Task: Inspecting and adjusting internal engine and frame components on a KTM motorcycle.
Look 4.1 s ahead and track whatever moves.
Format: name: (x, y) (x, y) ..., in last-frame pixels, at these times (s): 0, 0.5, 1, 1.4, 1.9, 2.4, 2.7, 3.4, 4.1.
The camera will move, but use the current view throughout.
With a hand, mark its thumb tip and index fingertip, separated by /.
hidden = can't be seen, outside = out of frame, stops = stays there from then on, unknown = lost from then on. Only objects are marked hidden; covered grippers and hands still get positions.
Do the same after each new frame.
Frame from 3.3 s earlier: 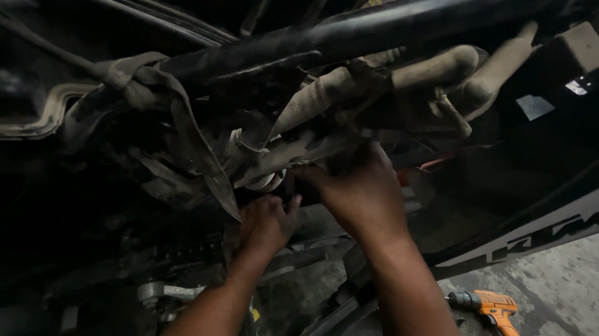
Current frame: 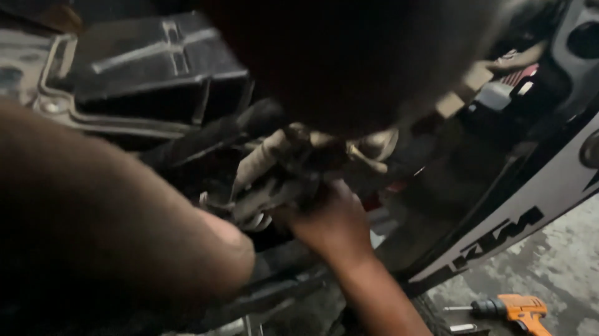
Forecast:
right hand: (272, 204)/(302, 183) (275, 203)/(305, 168) (287, 198)/(309, 175) (297, 193)/(317, 169) (316, 195)/(327, 168) (294, 208)/(315, 172) (294, 214)/(316, 173) (308, 206)/(328, 185) (304, 209)/(330, 184)

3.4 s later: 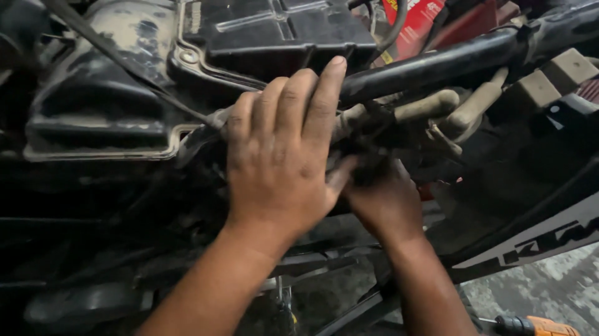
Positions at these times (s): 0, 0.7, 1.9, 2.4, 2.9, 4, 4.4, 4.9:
left hand: (352, 158)/(335, 60) (348, 126)/(341, 60) (325, 142)/(302, 85) (322, 119)/(326, 52) (334, 126)/(298, 114) (344, 144)/(336, 70) (347, 142)/(337, 77) (319, 252)/(315, 216)
right hand: (341, 169)/(362, 153) (337, 171)/(364, 152) (334, 169)/(369, 134) (333, 168)/(358, 143) (312, 146)/(341, 123) (339, 175)/(359, 155) (339, 174)/(368, 160) (331, 186)/(358, 158)

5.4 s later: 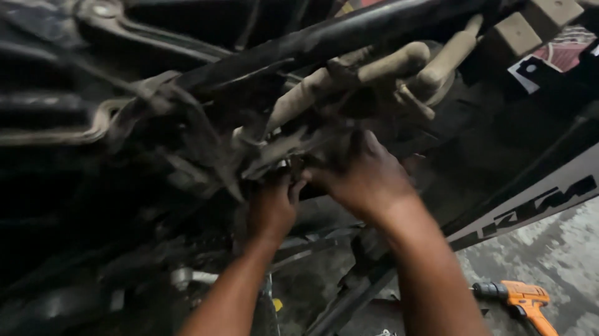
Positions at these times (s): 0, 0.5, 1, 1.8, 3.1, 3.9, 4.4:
left hand: (302, 183)/(290, 176) (302, 187)/(289, 182) (297, 186)/(291, 182) (295, 184)/(286, 178) (291, 188)/(284, 182) (263, 159)/(254, 169) (250, 173)/(240, 176)
right hand: (310, 168)/(339, 128) (371, 206)/(393, 193) (426, 289)/(402, 210) (448, 231)/(463, 149) (436, 187)/(432, 154) (395, 197)/(374, 174) unknown

